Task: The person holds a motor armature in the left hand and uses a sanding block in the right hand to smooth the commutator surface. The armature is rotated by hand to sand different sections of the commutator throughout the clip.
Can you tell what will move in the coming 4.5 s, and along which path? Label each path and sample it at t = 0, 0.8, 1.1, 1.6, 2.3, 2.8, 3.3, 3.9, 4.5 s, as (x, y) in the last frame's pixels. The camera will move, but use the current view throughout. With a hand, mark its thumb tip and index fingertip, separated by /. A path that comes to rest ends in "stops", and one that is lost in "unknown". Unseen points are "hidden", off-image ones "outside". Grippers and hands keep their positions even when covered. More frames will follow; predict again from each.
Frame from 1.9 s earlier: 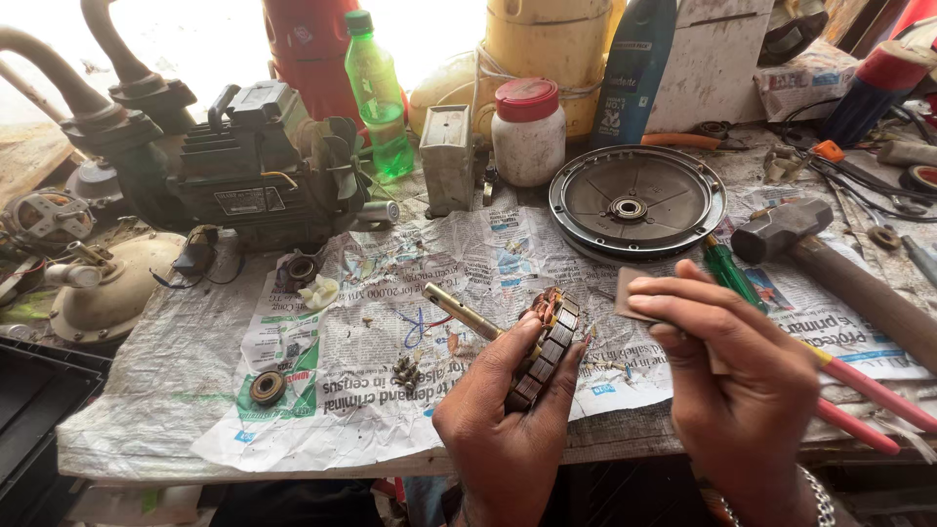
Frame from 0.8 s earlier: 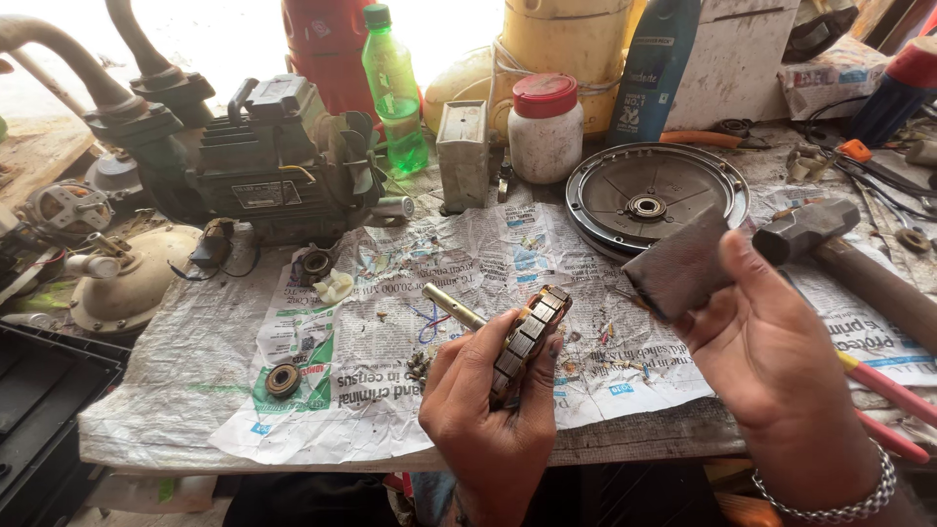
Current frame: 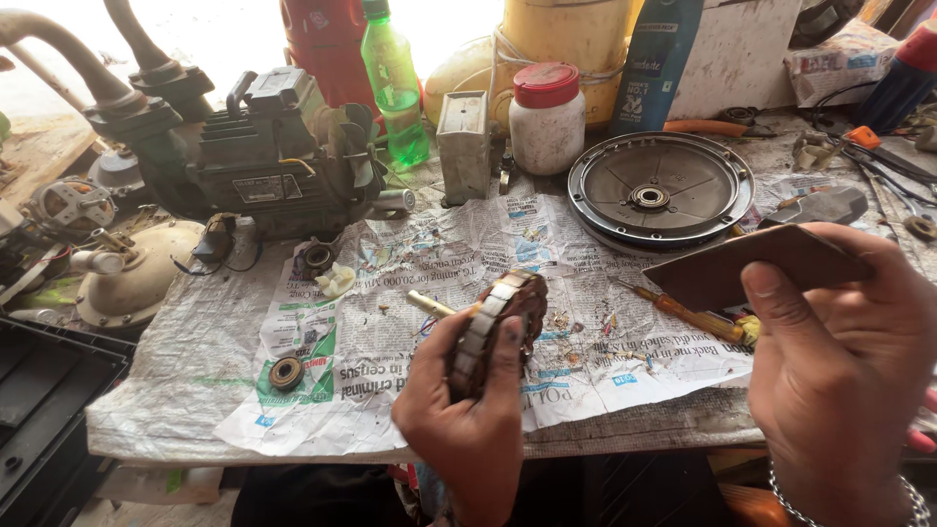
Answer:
motor armature with copper windings and shaft: (495, 331) (509, 346) (516, 351) (514, 348) (562, 337) (561, 339) (561, 336) (561, 334) (570, 339)
folded brown sandpaper block: (754, 268) (805, 308) (794, 309) (788, 302) (627, 302) (633, 284) (622, 340) (617, 333) (640, 346)
left hand: (506, 327)/(476, 315) (527, 357)/(488, 341) (534, 363)/(494, 345) (543, 361)/(502, 335) (603, 341)/(556, 322) (598, 343)/(552, 322) (581, 354)/(545, 325) (583, 358)/(555, 321) (585, 376)/(573, 326)
right hand: (755, 273)/(794, 251) (831, 295)/(857, 271) (821, 296)/(844, 272) (795, 299)/(809, 275) (631, 339)/(605, 309) (639, 313)/(618, 288) (607, 379)/(587, 352) (620, 386)/(590, 365) (585, 403)/(609, 383)

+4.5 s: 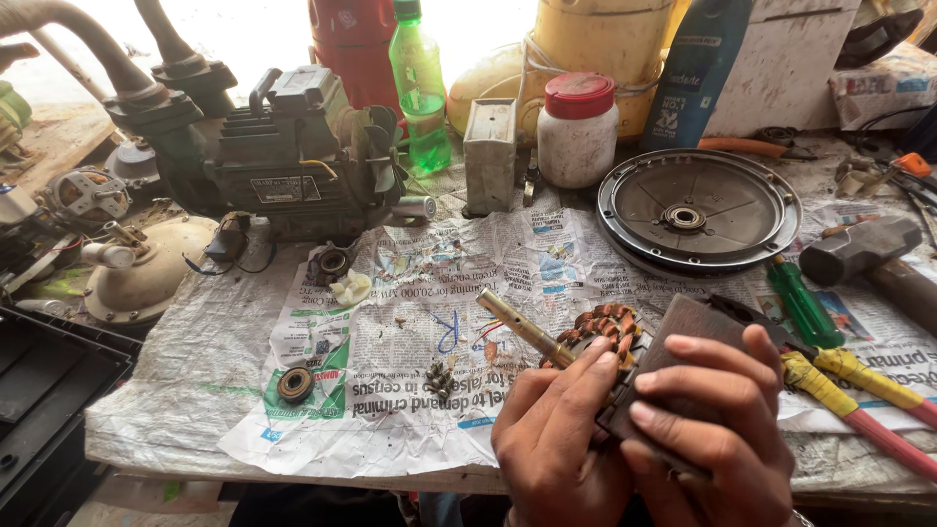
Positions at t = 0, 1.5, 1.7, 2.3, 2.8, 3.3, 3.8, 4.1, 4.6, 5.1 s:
folded brown sandpaper block: (681, 381) (696, 369) (691, 369) (683, 388) (700, 369) (705, 368) (702, 374) (683, 390) (673, 385) (668, 371)
right hand: (618, 439)/(644, 418) (630, 412)/(653, 416) (623, 427)/(647, 426) (621, 427)/(647, 430) (625, 431)/(648, 435) (633, 417)/(654, 423) (624, 424)/(649, 424) (628, 433)/(655, 435) (643, 422)/(660, 408) (634, 410)/(650, 398)

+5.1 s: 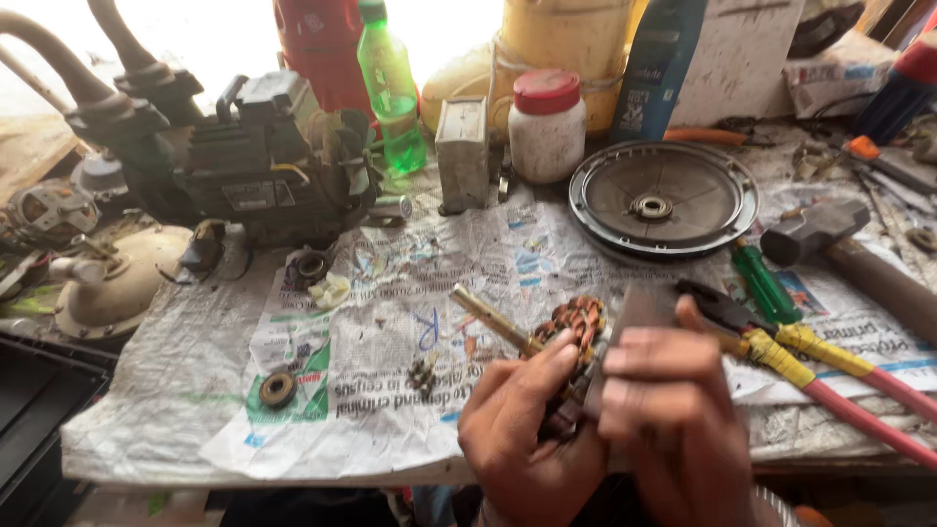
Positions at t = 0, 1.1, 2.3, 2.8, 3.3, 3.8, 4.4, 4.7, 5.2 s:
motor armature with copper windings and shaft: (571, 362) (575, 363) (559, 362) (556, 363) (551, 364) (551, 362) (555, 362) (553, 349) (541, 344)
folded brown sandpaper block: (635, 356) (639, 355) (626, 347) (678, 348) (717, 275) (703, 282) (670, 284) (664, 282) (631, 359)
left hand: (581, 388)/(567, 346) (598, 379)/(573, 350) (589, 375)/(546, 340) (598, 365)/(551, 319) (593, 364)/(548, 323) (596, 364)/(554, 325) (596, 364)/(557, 314) (589, 366)/(607, 331) (659, 425)/(577, 329)
right hand: (605, 395)/(619, 382) (608, 374)/(623, 375) (638, 354)/(610, 326) (673, 346)/(660, 325) (746, 281)/(759, 243) (716, 292)/(730, 249) (664, 331)/(679, 261) (703, 309)/(669, 276) (657, 435)/(645, 320)

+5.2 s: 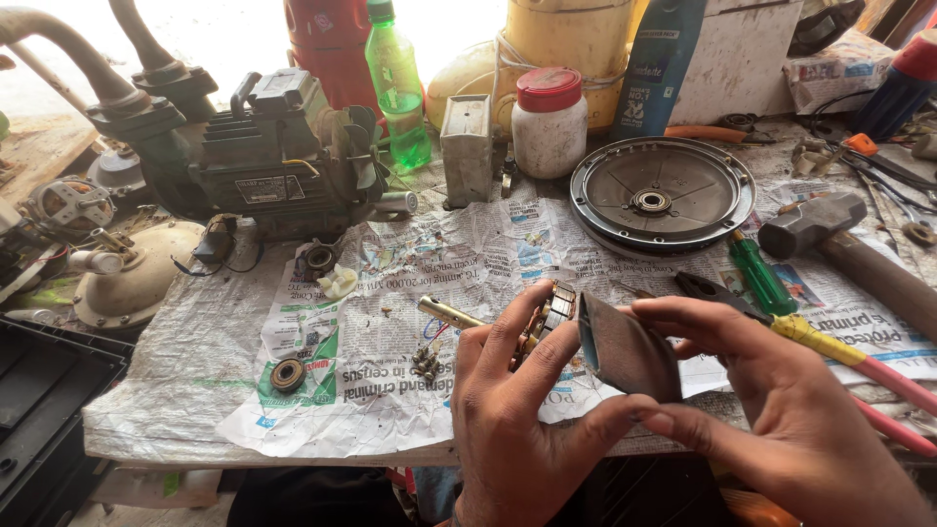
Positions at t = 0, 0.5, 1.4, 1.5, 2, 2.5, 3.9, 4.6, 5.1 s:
motor armature with copper windings and shaft: (540, 332) (539, 331) (537, 331) (533, 332) (561, 346) (560, 353) (587, 358) stops
folded brown sandpaper block: (628, 348) (661, 355) (676, 356) (674, 346) (685, 287) (612, 349) (645, 367) (642, 360) (641, 382)
left hand: (652, 409)/(575, 318) (644, 401)/(580, 323) (616, 378)/(580, 326) (596, 360)/(574, 321) (593, 356)/(557, 291) (577, 375)/(561, 316) (592, 391)/(590, 329) (600, 383)/(589, 329) (612, 390)/(599, 336)
right hand: (652, 421)/(642, 312) (712, 363)/(670, 323) (693, 371)/(662, 321) (701, 369)/(664, 311) (716, 314)/(713, 236) (626, 364)/(627, 340) (661, 378)/(652, 353) (666, 373)/(649, 362) (667, 386)/(647, 366)

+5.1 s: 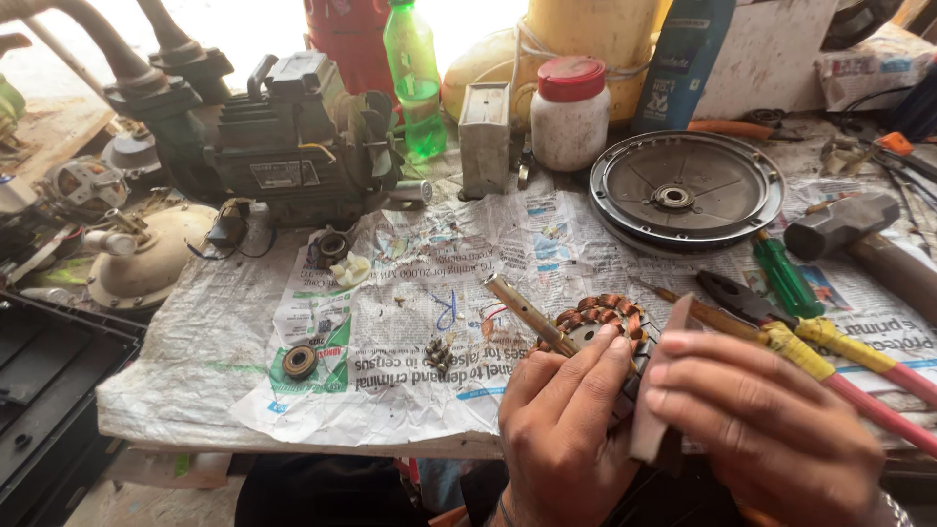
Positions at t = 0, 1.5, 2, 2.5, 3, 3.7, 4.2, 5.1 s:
folded brown sandpaper block: (660, 381) (661, 369) (652, 388) (650, 381) (650, 372) (667, 348) (676, 331) (652, 372)
left hand: (630, 388)/(619, 332) (642, 386)/(620, 332) (649, 384)/(622, 332) (638, 379)/(614, 336) (643, 377)/(610, 338) (622, 375)/(607, 335) (630, 371)/(610, 338) (634, 369)/(609, 336)
right hand: (687, 386)/(667, 365) (687, 370)/(658, 356) (676, 403)/(644, 384) (673, 384)/(643, 370) (671, 370)/(637, 363) (672, 367)/(645, 357) (684, 348)/(663, 337) (667, 371)/(642, 366)

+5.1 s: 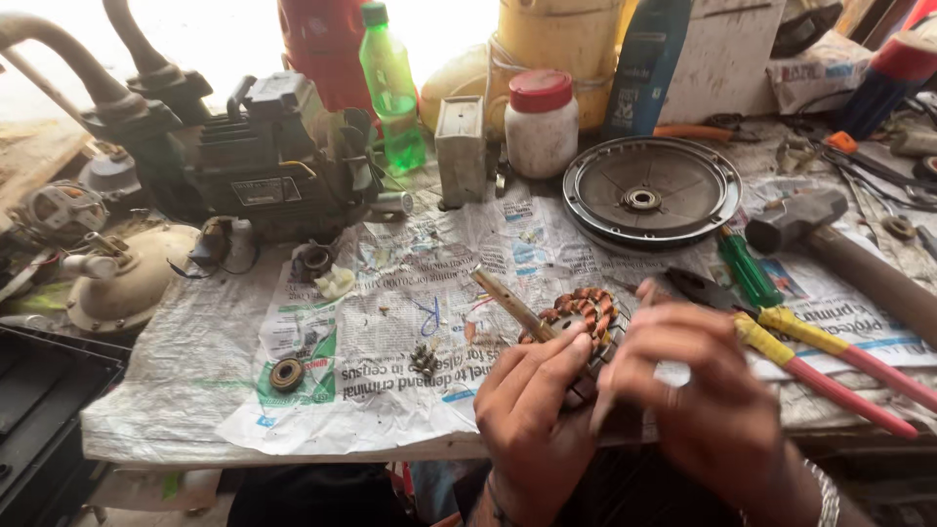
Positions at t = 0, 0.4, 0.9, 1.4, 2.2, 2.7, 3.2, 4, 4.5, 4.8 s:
folded brown sandpaper block: (624, 366) (634, 350) (651, 318) (658, 321) (644, 339) (640, 336) (640, 338) (651, 342) (712, 323) (664, 330)
left hand: (609, 364)/(584, 334) (599, 368)/(582, 343) (607, 367)/(571, 352) (607, 396)/(594, 311) (618, 384)/(601, 329) (611, 386)/(595, 328) (610, 392)/(608, 336) (601, 373)/(572, 329) (605, 373)/(562, 327) (609, 372)/(571, 322)
right hand: (638, 364)/(614, 361) (654, 336)/(629, 325) (671, 313)/(643, 288) (680, 320)/(653, 296) (657, 345)/(630, 334) (658, 342)/(633, 331) (659, 339)/(623, 318) (685, 343)/(631, 308) (716, 331)/(685, 276) (696, 338)/(645, 290)

